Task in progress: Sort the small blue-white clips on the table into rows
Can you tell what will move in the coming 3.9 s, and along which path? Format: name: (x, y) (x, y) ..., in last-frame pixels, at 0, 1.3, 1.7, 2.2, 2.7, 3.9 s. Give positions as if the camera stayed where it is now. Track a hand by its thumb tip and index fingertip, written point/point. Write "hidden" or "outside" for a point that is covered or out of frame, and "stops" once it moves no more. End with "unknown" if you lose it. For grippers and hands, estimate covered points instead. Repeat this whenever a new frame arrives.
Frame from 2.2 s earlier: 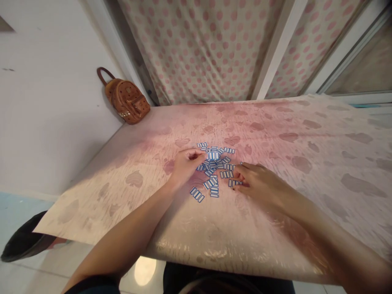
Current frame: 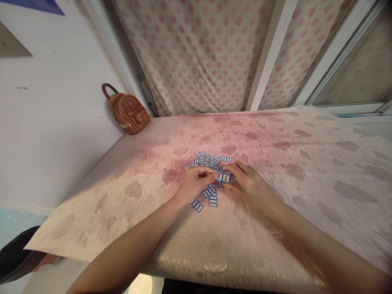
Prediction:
stack of blue-white clips: (224, 177) (213, 166) (213, 167) (220, 176) stops
left hand: (220, 174)/(219, 178) (209, 165)/(208, 167) (209, 166)/(210, 168) (215, 173)/(217, 175) (219, 175)/(220, 177) (218, 173)/(217, 175)

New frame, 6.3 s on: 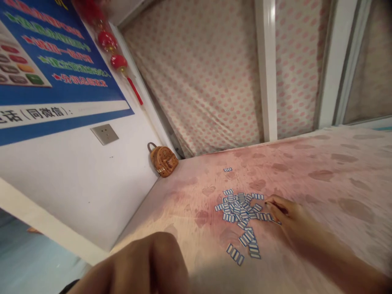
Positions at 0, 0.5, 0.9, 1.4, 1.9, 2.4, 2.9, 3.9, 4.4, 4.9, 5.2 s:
stack of blue-white clips: hidden hidden hidden hidden (234, 191) (261, 201) (266, 196) (261, 200) stops
right hand: (266, 204)/(263, 211) (265, 204)/(260, 210) (268, 205)/(262, 210) (267, 205)/(263, 211) (268, 204)/(262, 203) (268, 204)/(269, 211) (272, 200)/(281, 214) (269, 204)/(274, 213) (267, 204)/(276, 216) (266, 207)/(275, 220) (265, 204)/(267, 207)

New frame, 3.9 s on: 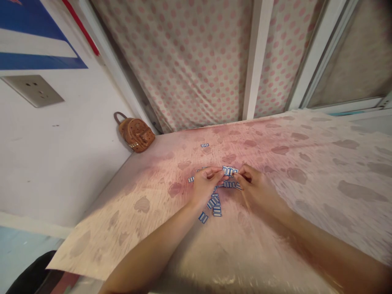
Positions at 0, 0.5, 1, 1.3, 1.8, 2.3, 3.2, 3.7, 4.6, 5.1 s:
stack of blue-white clips: (230, 171) (230, 171) (230, 172) (230, 171) (230, 172) (231, 173) (232, 173) (230, 172) (242, 163) (233, 169)
left hand: (227, 171)/(225, 172) (227, 171)/(226, 172) (228, 172)/(228, 173) (227, 171)/(227, 173) (227, 171)/(225, 173) (227, 171)/(225, 174) (227, 172)/(226, 176) (227, 173)/(227, 176) (215, 169)/(214, 169) (221, 169)/(219, 172)
right hand: (236, 174)/(239, 181) (235, 175)/(240, 184) (233, 177)/(239, 186) (233, 174)/(234, 177) (232, 176)/(232, 171) (233, 177)/(228, 168) (236, 166)/(236, 180) (234, 171)/(236, 180) (245, 163)/(250, 174) (240, 169)/(241, 177)

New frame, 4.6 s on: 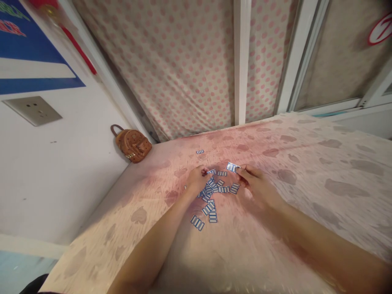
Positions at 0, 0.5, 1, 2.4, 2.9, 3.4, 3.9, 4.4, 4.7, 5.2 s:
stack of blue-white clips: (233, 167) (225, 174) (222, 176) (222, 179) (221, 178) (225, 174) (228, 173) (227, 173) (227, 173) (223, 177)
blue-white clip: hidden hidden hidden hidden hidden hidden (203, 176) (201, 176) (201, 175) (213, 174)
left hand: (211, 174)/(210, 175) (214, 175)/(212, 178) (220, 177)/(217, 183) (223, 180)/(219, 187) (220, 180)/(220, 184) (208, 172)/(209, 174) (204, 182)/(203, 179) (207, 179)/(206, 175) (206, 179)/(206, 178) (209, 172)/(210, 172)
right hand: (235, 168)/(241, 178) (231, 174)/(233, 182) (231, 178)/(231, 183) (225, 184)/(218, 177) (228, 176)/(224, 182) (231, 173)/(230, 179) (233, 172)/(234, 178) (232, 172)/(233, 179) (232, 172)/(233, 180) (230, 176)/(228, 182)

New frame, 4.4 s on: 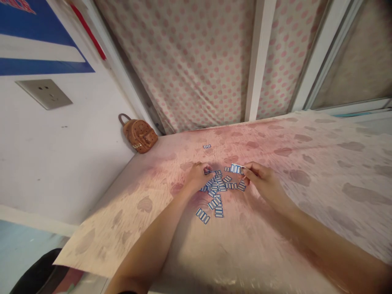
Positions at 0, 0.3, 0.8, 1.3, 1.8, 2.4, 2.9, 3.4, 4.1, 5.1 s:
stack of blue-white clips: (236, 169) (237, 169) (233, 173) (231, 173) (231, 176) (232, 175) stops
blue-white clip: (208, 171) (208, 170) (222, 170) hidden hidden hidden hidden hidden hidden hidden
left hand: (213, 174)/(212, 170) (212, 174)/(212, 173) (217, 168)/(218, 168) (226, 170)/(225, 174) (229, 172)/(229, 176) stops
right hand: (243, 168)/(243, 176) (243, 169)/(243, 177) (240, 172)/(237, 178) (239, 173)/(239, 176) (239, 175)/(240, 178) (240, 175)/(240, 178) (241, 174)/(241, 178) (240, 174)/(240, 176) (239, 169)/(240, 177) (234, 178)/(229, 166)

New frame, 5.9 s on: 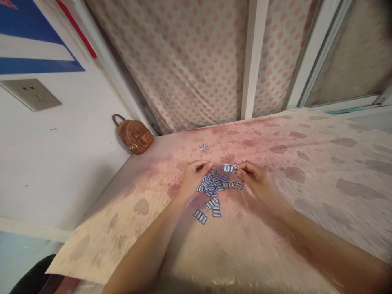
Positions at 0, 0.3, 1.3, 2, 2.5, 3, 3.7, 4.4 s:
blue-white clip: hidden (205, 169) (207, 170) (218, 171) hidden hidden hidden hidden
left hand: (212, 164)/(214, 168) (204, 173)/(202, 173) (206, 175)/(207, 175) (217, 169)/(215, 170) (222, 172)/(223, 171) (223, 171)/(226, 172) (223, 171)/(223, 173) (218, 168)/(219, 168)
right hand: (238, 169)/(237, 176) (241, 167)/(242, 173) (240, 167)/(240, 175) (234, 174)/(235, 180) (235, 174)/(236, 181) (235, 173)/(236, 181) (232, 178)/(227, 167) (241, 165)/(237, 175)

